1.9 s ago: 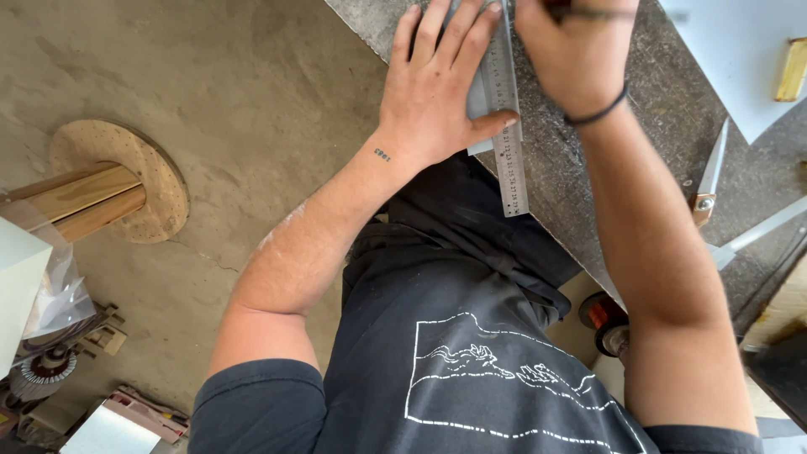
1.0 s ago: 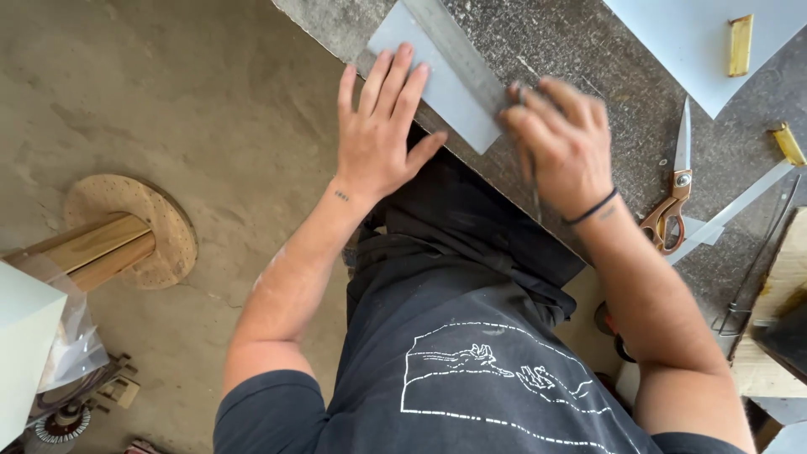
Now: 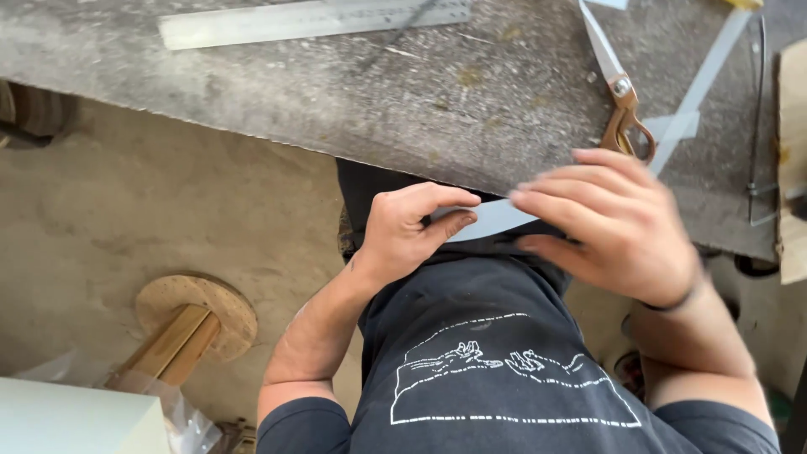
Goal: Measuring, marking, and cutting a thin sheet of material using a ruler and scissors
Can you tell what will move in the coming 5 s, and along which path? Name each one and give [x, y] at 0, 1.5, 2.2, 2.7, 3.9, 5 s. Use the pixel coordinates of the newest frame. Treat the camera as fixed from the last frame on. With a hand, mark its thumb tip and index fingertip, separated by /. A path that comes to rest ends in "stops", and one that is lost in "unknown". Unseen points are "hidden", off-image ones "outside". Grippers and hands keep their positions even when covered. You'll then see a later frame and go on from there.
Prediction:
translucent rectangular plastic piece: [492, 217] [486, 237] [502, 229] [498, 207] [470, 202] [487, 221]
left hand: [473, 216]/[476, 201] [478, 248]/[477, 238] [497, 218]/[489, 216] [466, 205]/[475, 186] [480, 208]/[482, 214] [473, 222]/[474, 205]
right hand: [515, 239]/[515, 201] [500, 240]/[526, 232] [509, 213]/[519, 212] [525, 206]/[525, 199] [504, 219]/[541, 225] [486, 211]/[487, 207]

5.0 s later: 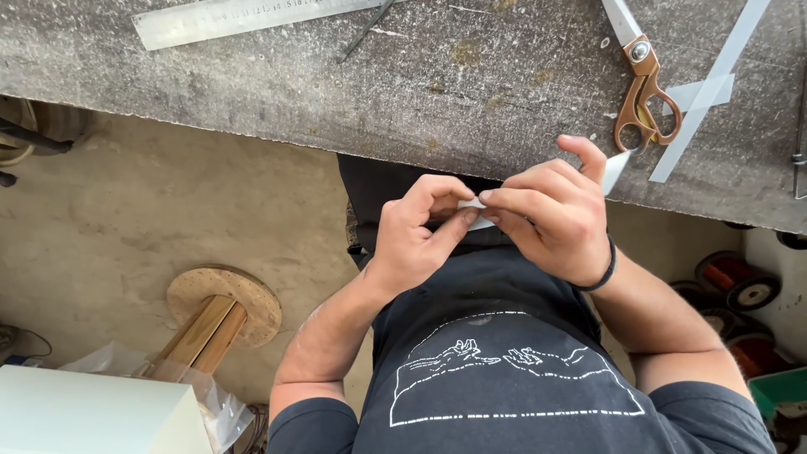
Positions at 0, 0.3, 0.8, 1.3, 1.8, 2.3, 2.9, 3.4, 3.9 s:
translucent rectangular plastic piece: [489, 212] [488, 216] [505, 213] [491, 208] [496, 201] [507, 215] [505, 208] [504, 184] [445, 119]
left hand: [475, 213]/[475, 194] [477, 214]/[481, 200] [474, 219]/[474, 217] [482, 203]/[483, 194] [463, 192]/[467, 193] [489, 200]/[488, 209] [495, 198]/[495, 194] [502, 192]/[511, 186] [485, 155]/[481, 138]
right hand: [487, 201]/[489, 196] [487, 203]/[491, 200] [481, 216]/[523, 202] [498, 193]/[500, 196] [510, 201]/[520, 162] [506, 202]/[515, 194] [513, 202]/[510, 193] [531, 189]/[549, 186] [611, 102]/[671, 47]

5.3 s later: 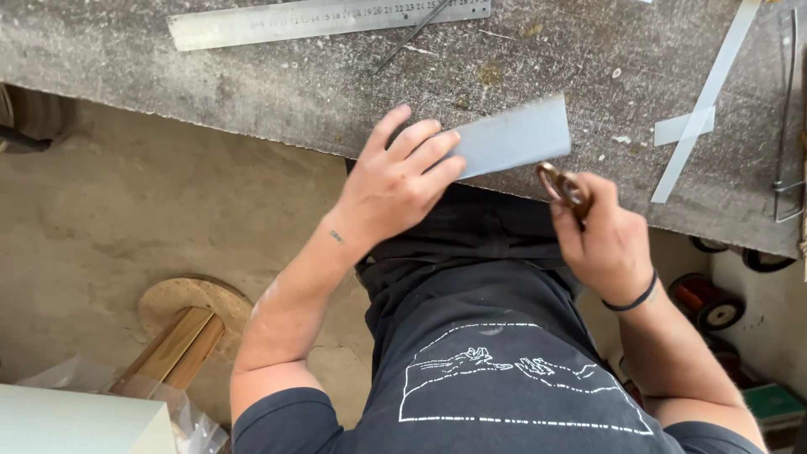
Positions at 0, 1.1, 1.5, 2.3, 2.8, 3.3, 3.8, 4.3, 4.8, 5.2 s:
translucent rectangular plastic piece: [485, 145] [519, 105] [519, 105] [518, 106] [515, 90] [518, 92] [526, 93] [536, 109] [557, 118] [552, 110]
copper-handled scissors: [583, 209] [563, 176] [585, 139] [574, 154] [595, 149] [604, 131] [608, 168] [618, 205] [596, 192] [587, 188]
left hand: [457, 168]/[461, 159] [500, 158]/[488, 153] [500, 156]/[488, 155] [497, 158]/[484, 158] [496, 115]/[504, 101] [528, 92]/[545, 43] [530, 94]/[547, 45] [543, 108]/[542, 49] [544, 152]/[493, 118] [520, 136]/[523, 87]
right hand: [557, 206]/[577, 183] [530, 164]/[545, 147] [557, 119]/[580, 112] [537, 126]/[565, 130] [559, 132]/[581, 121] [551, 116]/[599, 124] [556, 162]/[592, 165] [584, 197]/[597, 205] [556, 167]/[597, 119] [551, 166]/[581, 117]

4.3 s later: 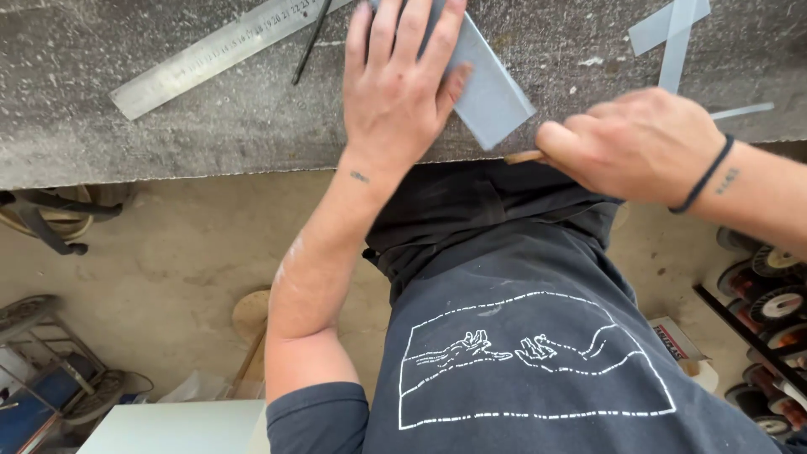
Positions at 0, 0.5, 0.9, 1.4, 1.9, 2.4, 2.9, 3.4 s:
translucent rectangular plastic piece: [469, 66] [490, 70] [493, 59] [491, 47] [497, 41] [454, 68] [464, 71] [467, 77]
copper-handled scissors: [612, 136] [577, 132] [564, 128] [554, 121] [617, 60] [587, 102] [569, 95] [549, 139]
left hand: [472, 64]/outside [482, 114]/[428, 89] [467, 97]/[454, 44] [453, 93]/[447, 40] [455, 96]/[444, 40] [441, 84]/[432, 81] [468, 68]/[479, 19] [463, 70]/[476, 21]
right hand: [567, 140]/[583, 145] [521, 118]/[547, 52] [516, 118]/[529, 55] [501, 103]/[507, 52] [555, 28]/outside [534, 93]/[533, 23] [519, 95]/[503, 39] [496, 150]/[475, 103]

